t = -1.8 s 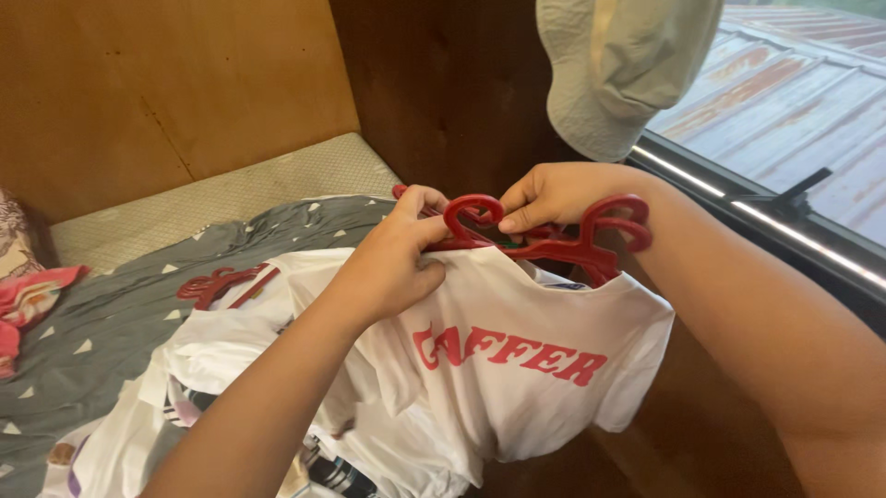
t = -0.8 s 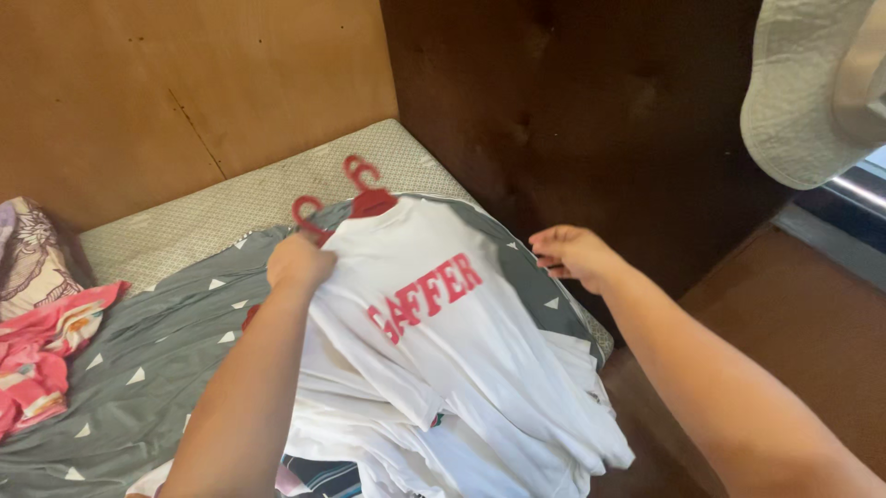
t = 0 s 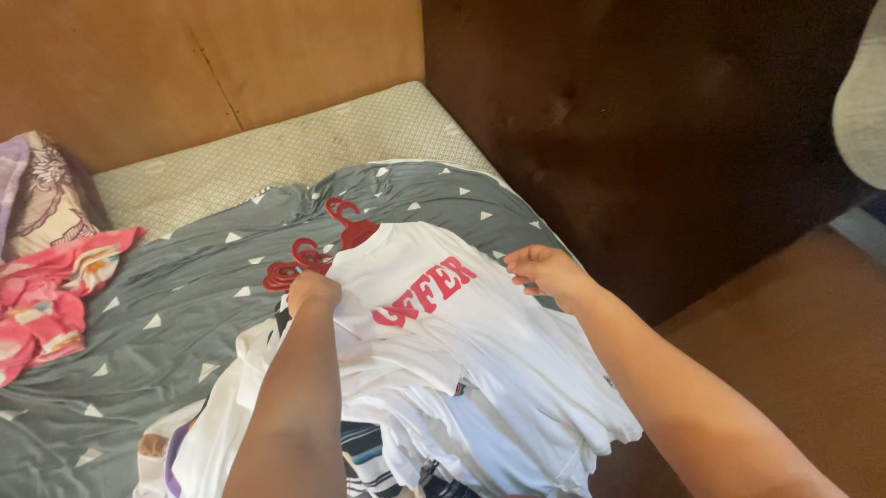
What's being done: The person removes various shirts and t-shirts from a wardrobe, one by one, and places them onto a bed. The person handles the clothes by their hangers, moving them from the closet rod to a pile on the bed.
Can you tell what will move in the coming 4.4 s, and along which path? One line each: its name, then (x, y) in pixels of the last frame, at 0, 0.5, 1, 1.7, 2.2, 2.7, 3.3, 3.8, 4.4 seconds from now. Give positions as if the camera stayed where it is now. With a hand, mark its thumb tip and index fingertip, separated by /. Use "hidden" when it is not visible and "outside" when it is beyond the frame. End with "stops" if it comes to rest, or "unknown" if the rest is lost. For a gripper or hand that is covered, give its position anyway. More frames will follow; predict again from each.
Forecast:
bunch of white shirts with red lettering on red hangers: (450, 329) (459, 330) (542, 384) hidden hidden hidden hidden hidden hidden
left hand: (325, 288)/(316, 283) (334, 293)/(321, 292) (578, 229)/(573, 187) unknown
right hand: (512, 266)/(508, 264) (531, 275)/(526, 272) (741, 277)/(731, 263) unknown

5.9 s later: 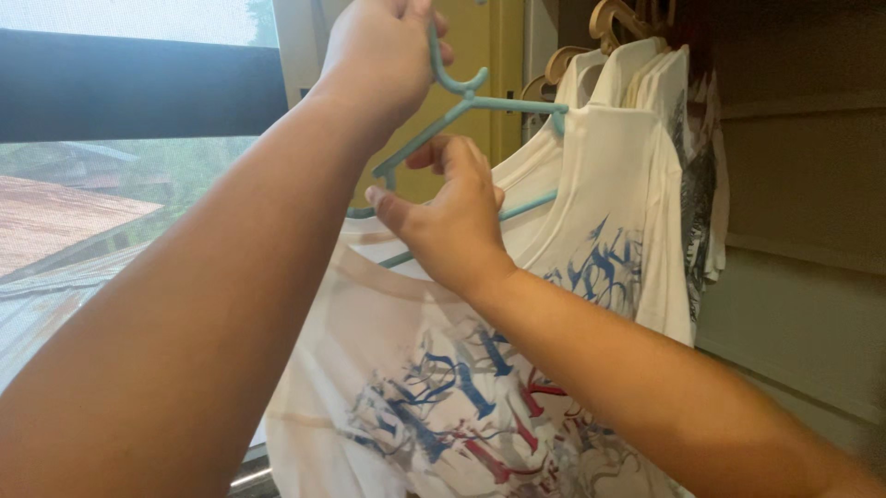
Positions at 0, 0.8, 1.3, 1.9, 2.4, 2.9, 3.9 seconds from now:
white t-shirt with blue and red print on a blue hanger: (498, 394) (342, 421) (351, 428) (436, 440) (387, 461) outside outside
white t-shirt with black print on a red hanger: (696, 214) (696, 214) (674, 226) (688, 225) hidden hidden outside
left hand: outside/(432, 33) (335, 74)/(335, 99) (392, 114)/(384, 153) (407, 162)/(405, 195) (370, 151)/(375, 182) (275, 157)/(298, 176) (35, 144)/(127, 152)
right hand: (377, 195)/(416, 159) (674, 44)/(679, 55) (670, 49)/(675, 62) (679, 28)/(676, 37) unknown

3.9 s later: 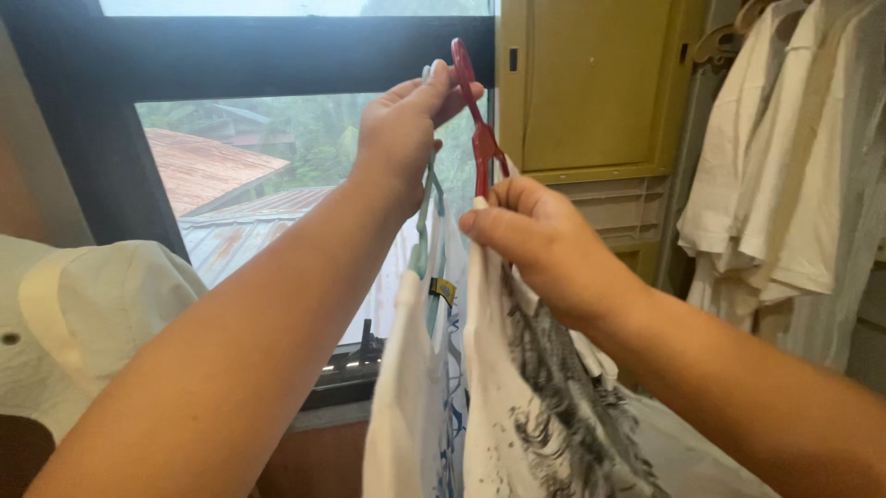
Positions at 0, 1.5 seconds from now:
white t-shirt with blue and red print on a blue hanger: (419, 408) (551, 359)
white t-shirt with black print on a red hanger: (547, 408) (653, 341)
left hand: (443, 64)/(465, 74) (578, 48)/(574, 78)
right hand: (475, 214)/(470, 213) outside

